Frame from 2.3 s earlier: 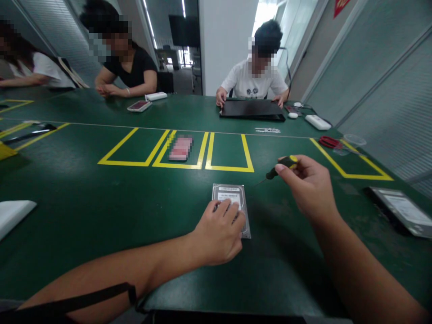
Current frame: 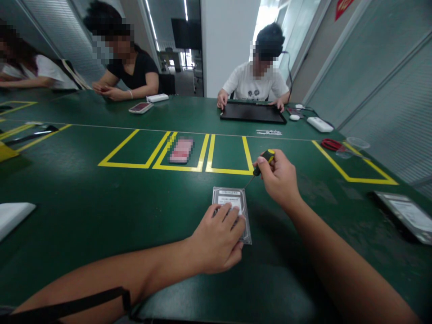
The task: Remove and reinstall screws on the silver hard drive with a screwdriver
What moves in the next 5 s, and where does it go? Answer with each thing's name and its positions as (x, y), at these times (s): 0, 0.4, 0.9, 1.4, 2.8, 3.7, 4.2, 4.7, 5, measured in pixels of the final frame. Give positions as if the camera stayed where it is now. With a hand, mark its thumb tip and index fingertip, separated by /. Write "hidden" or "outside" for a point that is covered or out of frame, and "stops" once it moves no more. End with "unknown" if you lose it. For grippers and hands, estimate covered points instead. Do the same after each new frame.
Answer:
black and yellow screwdriver: (258, 170) (255, 171) (256, 171) (256, 170) (249, 170) (253, 172) stops
right hand: (259, 159)/(260, 159) (256, 162)/(258, 156) (256, 160)/(260, 153) (261, 160)/(262, 151) (248, 167)/(245, 151) (254, 163)/(256, 155) (259, 162)/(255, 155) (261, 163)/(257, 151) (256, 161)/(260, 157)

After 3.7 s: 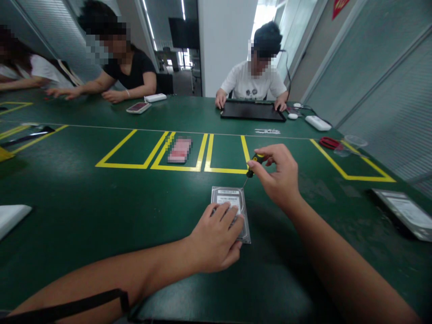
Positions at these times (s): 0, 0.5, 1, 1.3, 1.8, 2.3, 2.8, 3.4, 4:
right hand: (251, 162)/(254, 154) (257, 161)/(253, 153) (259, 161)/(255, 150) (254, 159)/(257, 156) (255, 161)/(257, 157) stops

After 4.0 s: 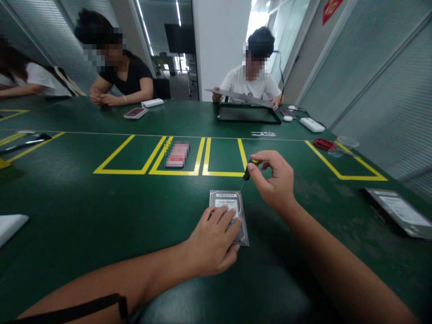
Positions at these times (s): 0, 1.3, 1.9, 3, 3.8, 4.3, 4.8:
black and yellow screwdriver: (248, 174) (249, 174) (251, 173) (270, 194) (267, 195) (265, 201) (262, 204)
right hand: (252, 165)/(251, 161) (247, 168)/(246, 163) (250, 165)/(248, 163) (280, 206)/(263, 199) (280, 210)/(262, 201) (274, 214)/(260, 207) (276, 217)/(259, 211)

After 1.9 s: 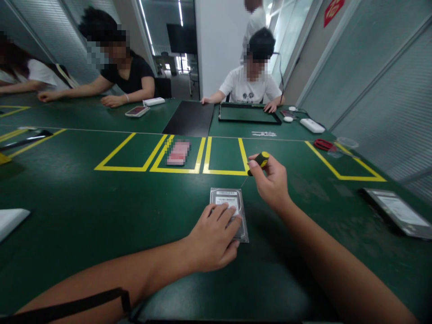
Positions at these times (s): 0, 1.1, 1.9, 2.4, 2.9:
black and yellow screwdriver: (252, 170) (270, 192) (267, 193) (265, 199) (262, 202)
right hand: (251, 163)/(249, 161) (280, 204)/(263, 197) (280, 208)/(262, 199) (273, 212)/(260, 205) (276, 215)/(259, 209)

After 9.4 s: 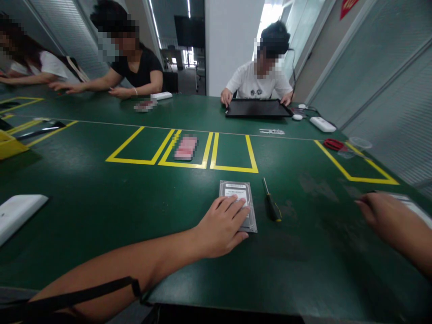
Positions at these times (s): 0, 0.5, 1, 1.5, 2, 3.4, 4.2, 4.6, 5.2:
tiny silver screw: hidden (259, 203) (244, 201) (240, 208) (240, 207) (221, 197) (223, 201) stops
left hand: (248, 236)/(251, 210) (245, 229)/(247, 211) (237, 208)/(236, 199) (242, 213)/(240, 208) (237, 210)/(239, 208) (218, 196)/(221, 196) (222, 202)/(221, 202) stops
right hand: (346, 204)/(351, 206) (263, 202)/(264, 208) (243, 202)/(247, 206) (238, 208)/(242, 211) (242, 204)/(239, 210) (235, 222)/(229, 222) stops

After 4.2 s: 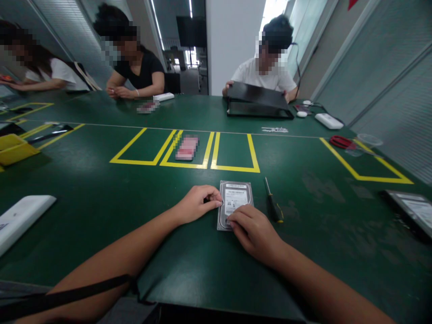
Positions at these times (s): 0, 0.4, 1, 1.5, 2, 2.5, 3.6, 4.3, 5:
black and yellow screwdriver: (272, 202) (272, 202) (272, 202) (272, 202) (272, 202) (272, 202) (272, 202) (266, 186) (277, 177)
right hand: (234, 224)/(228, 223) (233, 225)/(228, 224) (234, 226)/(228, 225) (234, 225)/(229, 224) (234, 225)/(228, 224) (233, 225)/(228, 224) (234, 225)/(228, 225) (262, 202)/(267, 200) (279, 185)/(283, 178)

